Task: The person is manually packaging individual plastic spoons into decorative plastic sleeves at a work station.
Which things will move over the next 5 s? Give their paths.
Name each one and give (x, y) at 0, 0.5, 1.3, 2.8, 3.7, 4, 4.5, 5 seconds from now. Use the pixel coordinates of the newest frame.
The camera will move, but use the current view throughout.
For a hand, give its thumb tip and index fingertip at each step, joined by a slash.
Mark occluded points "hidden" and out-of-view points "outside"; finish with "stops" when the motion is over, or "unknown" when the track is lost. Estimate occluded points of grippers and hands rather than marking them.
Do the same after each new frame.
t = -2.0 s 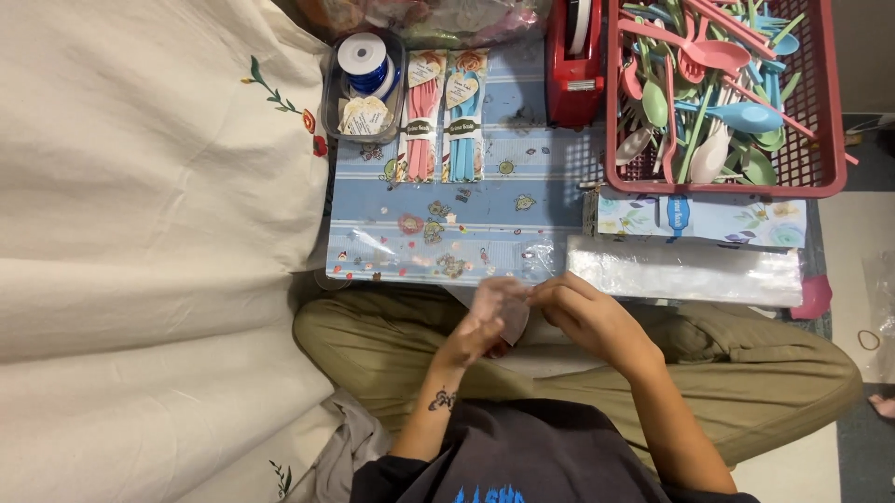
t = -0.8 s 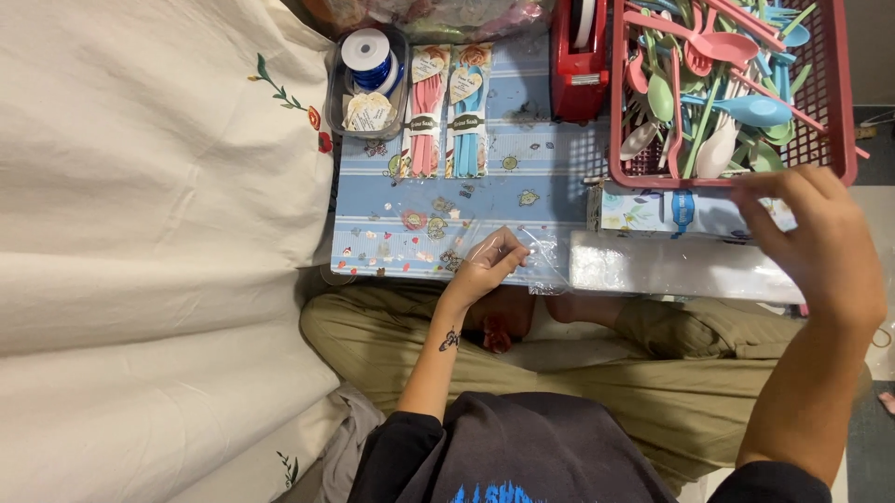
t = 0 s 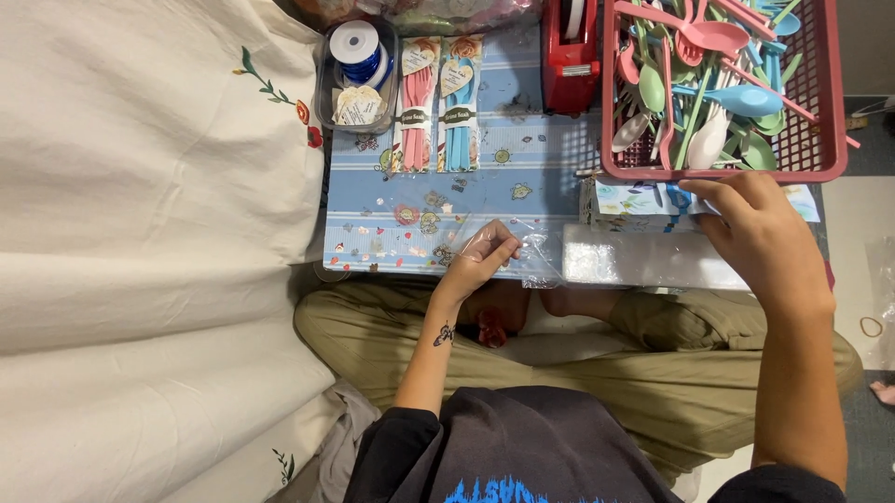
clear plastic sleeve: (471, 235) (470, 234) (459, 229) (439, 232) (438, 225) (435, 222) (438, 222) (446, 216)
floral card with blue label: (703, 200) (704, 207) (704, 233) (511, 320) (559, 313) (557, 288) (553, 288) (538, 300)
left hand: (513, 242)/(513, 252) (512, 240)/(516, 252) (512, 242)/(512, 250) (512, 241)/(514, 251) (496, 225)/(509, 247) (489, 223)/(508, 250) (490, 227)/(506, 254) (501, 235)/(517, 245)
right hand: (708, 212)/(688, 183) (708, 211)/(689, 191) (704, 233)/(679, 213) (525, 339)/(538, 335) (564, 317)/(563, 285) (566, 294)/(568, 249) (563, 299)/(566, 253) (545, 316)/(539, 267)

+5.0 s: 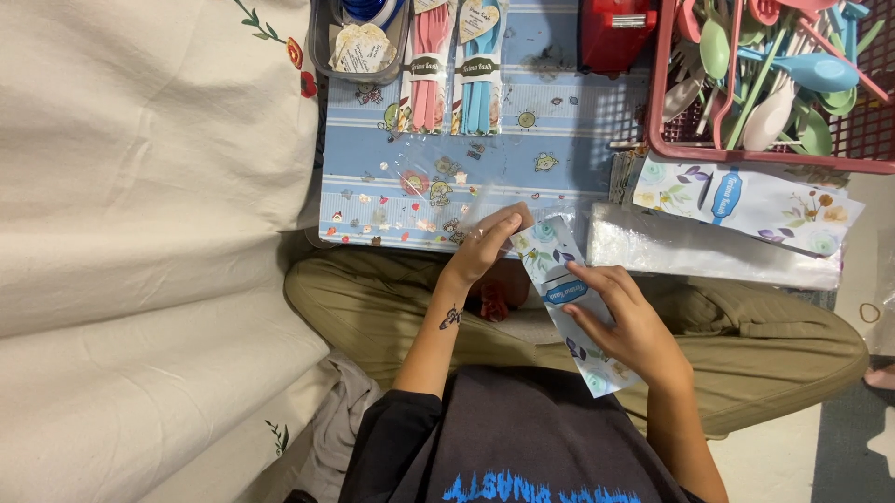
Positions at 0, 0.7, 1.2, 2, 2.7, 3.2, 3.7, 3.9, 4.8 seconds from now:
clear plastic sleeve: (461, 193) (475, 196) (490, 196) (508, 182) (524, 170) (526, 168) (524, 168) (518, 167) (509, 171)
floral card with blue label: (573, 305) (566, 306) (559, 304) (555, 304) (552, 310) (549, 316) (554, 308) (553, 306) (528, 282)
left hand: (523, 218)/(538, 230) (523, 235)/(539, 228) (550, 271)/(551, 257) (538, 241)/(551, 224) (514, 224)/(542, 220) (517, 219)/(545, 223) (526, 242)/(535, 250) (527, 247)/(544, 246) (522, 219)/(537, 233)
right hand: (567, 311)/(568, 260) (561, 310)/(557, 258) (557, 305)/(556, 257) (550, 294)/(576, 229) (543, 297)/(584, 223) (540, 302)/(571, 229) (546, 290)/(585, 219) (554, 291)/(590, 219) (524, 356)/(497, 329)

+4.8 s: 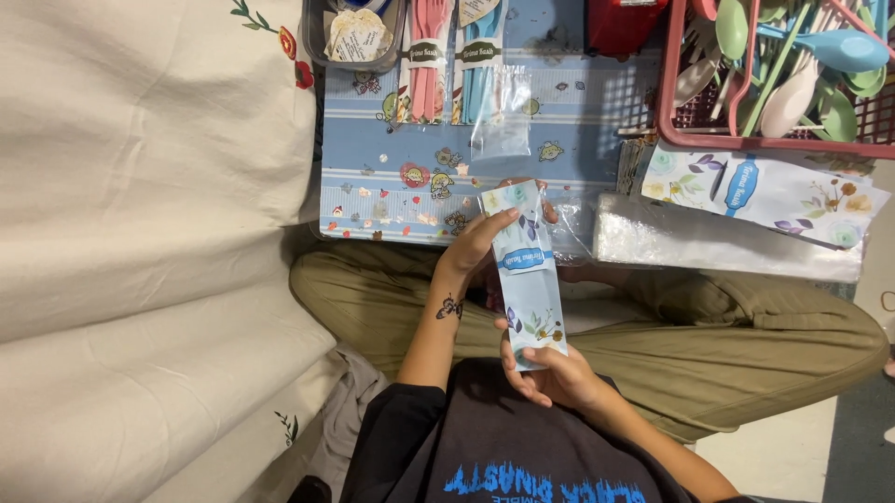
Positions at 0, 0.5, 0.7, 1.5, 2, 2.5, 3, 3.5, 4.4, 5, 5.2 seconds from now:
clear plastic sleeve: (506, 161) (506, 189) (522, 191) (505, 191) (510, 196) (502, 230) (496, 223) (500, 238) (501, 236) stops
floral card with blue label: (527, 275) (527, 242) (533, 238) (519, 226) (514, 211) (507, 241) (499, 229) (503, 247) (504, 242) stops
left hand: (521, 210)/(537, 224) (505, 223)/(519, 218) (525, 225)/(543, 196) (525, 211)/(543, 186) (525, 217)/(551, 194) (490, 197)/(512, 167) (479, 196)/(514, 160) (472, 183)/(485, 144) (468, 181)/(476, 136) (487, 199)/(464, 141) (491, 200)/(466, 141)
right hand: (523, 351)/(496, 323) (523, 308)/(502, 318) (522, 309)/(502, 317) (553, 308)/(538, 324) (551, 291)/(535, 305) (549, 318)/(539, 336) (544, 307)/(534, 323) (549, 321)/(538, 339) (551, 311)/(545, 320) (551, 310)/(558, 298) (547, 308)/(548, 280)

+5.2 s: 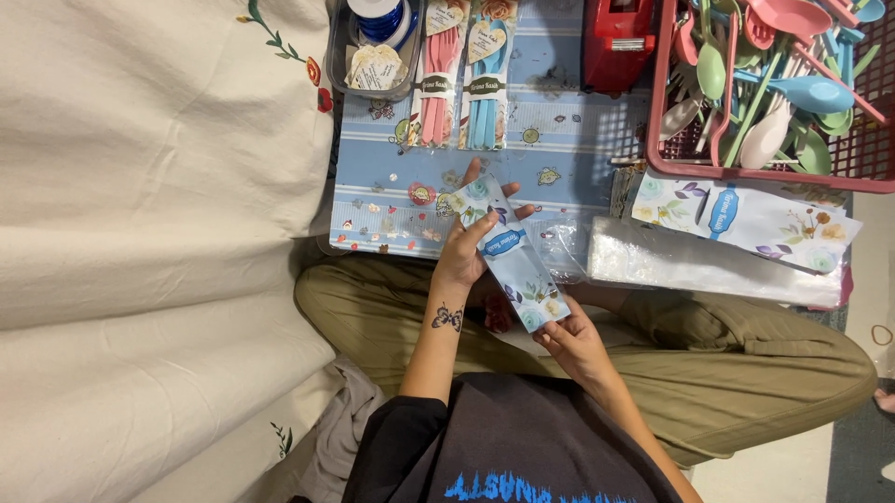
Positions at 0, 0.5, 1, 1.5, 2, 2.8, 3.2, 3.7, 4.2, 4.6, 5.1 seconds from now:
clear plastic sleeve: (503, 246) (504, 245) (501, 238) (497, 227) (517, 245) (506, 199) (502, 197) (500, 196) (497, 194) stops
floral card with blue label: (508, 253) (507, 249) (501, 236) (497, 226) (517, 245) (504, 199) (499, 195) (497, 194) (495, 194) stops
white plastic spoon: (768, 130) (768, 130) (768, 130) (768, 130) (768, 130) (768, 130) (768, 130) (775, 137) (841, 107) (827, 192) (688, 254)
left hand: (495, 217)/(474, 163) (495, 215)/(472, 160) (496, 216)/(481, 169) (502, 219)/(495, 177) (522, 242)/(530, 238) (497, 201)/(496, 205) (495, 199)/(492, 204) (491, 198)/(487, 203) (486, 197)/(483, 199) stops
right hand: (546, 323)/(548, 296) (548, 329)/(549, 309) (541, 311)/(544, 292) (536, 302)/(536, 281) (568, 322)/(562, 310) (816, 146)/(809, 142) (786, 137)/(795, 95) (777, 138)/(769, 137) (841, 146)/(885, 112) (862, 254)/(872, 248) (729, 316)/(746, 319)

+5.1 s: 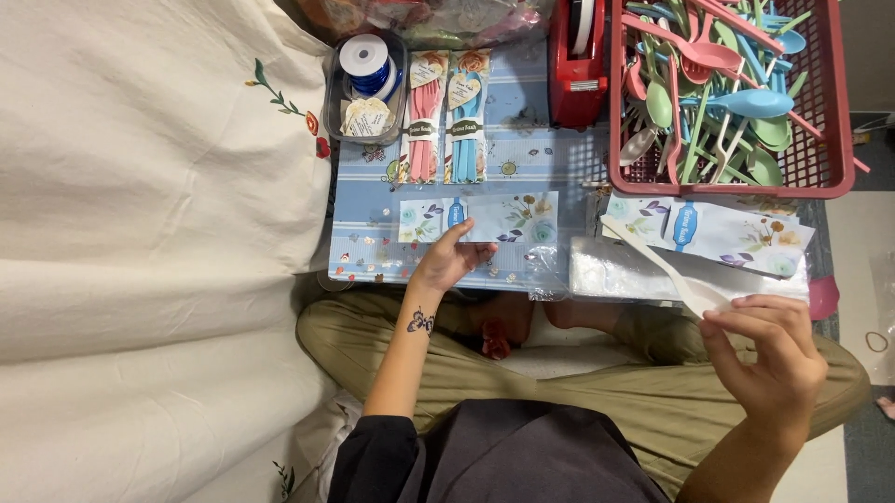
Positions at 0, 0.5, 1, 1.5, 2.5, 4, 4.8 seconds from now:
clear plastic sleeve: (481, 219) (480, 219) (485, 227) (492, 241) (483, 235) (465, 245) (458, 251)
floral card with blue label: (478, 218) (479, 219) (484, 227) (489, 238) (482, 233) (464, 242) (457, 250)
white plastic spoon: (663, 264) (644, 270) (599, 254) (547, 265) (530, 271) (503, 291) (490, 291)
left hand: (471, 222)/(472, 227) (471, 221)/(469, 226) (479, 230)/(494, 231) (492, 256)/(494, 235) (497, 250)/(460, 267) (506, 255)/(513, 235) (439, 249)/(470, 208)
right hand: (703, 317)/(717, 318) (690, 326)/(696, 325) (667, 301)/(655, 294) (601, 298)/(585, 295) (578, 304)/(576, 273) (540, 340)/(544, 308) (527, 335)/(527, 312)

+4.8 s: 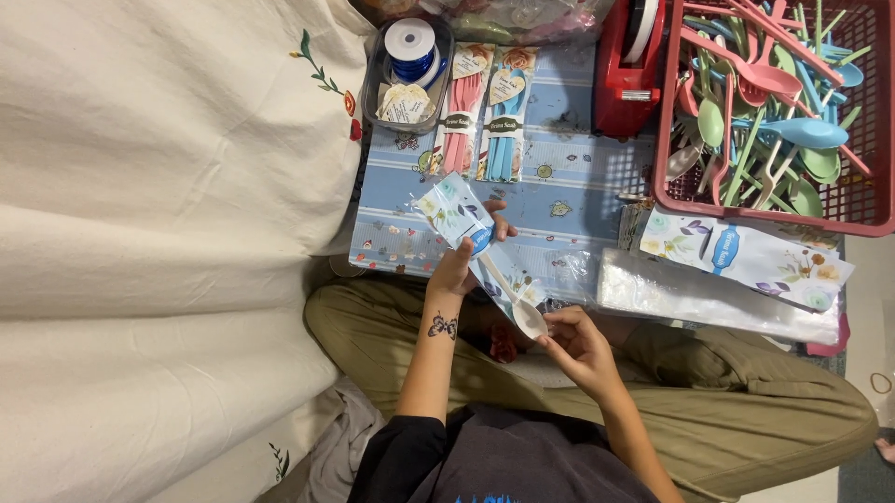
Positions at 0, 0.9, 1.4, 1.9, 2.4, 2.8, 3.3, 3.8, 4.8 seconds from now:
clear plastic sleeve: (484, 247) (477, 245) (475, 244) (481, 248) (488, 256) (490, 266) (488, 270) (500, 276) (516, 271)
floral card with blue label: (482, 246) (474, 243) (472, 241) (479, 245) (488, 257) (490, 268) (488, 271) (502, 277) (517, 272)
white plastic spoon: (509, 291) (495, 273) (492, 268) (494, 272) (503, 290) (507, 307) (509, 314) (517, 313) (529, 310)
left hand: (466, 243)/(499, 204) (464, 231)/(463, 214) (459, 225)/(457, 209) (465, 229)/(467, 211) (505, 271)/(508, 237) (511, 289)/(525, 254) (502, 284)/(518, 264) (541, 287)/(542, 264) (562, 263)/(561, 254)
right hand: (543, 339)/(546, 315) (579, 365)/(586, 329) (598, 360)/(590, 342) (552, 361)/(545, 321) (532, 338)/(526, 293) (523, 345)/(522, 317) (529, 344)/(525, 319) (537, 333)/(525, 308) (525, 346)/(525, 304)

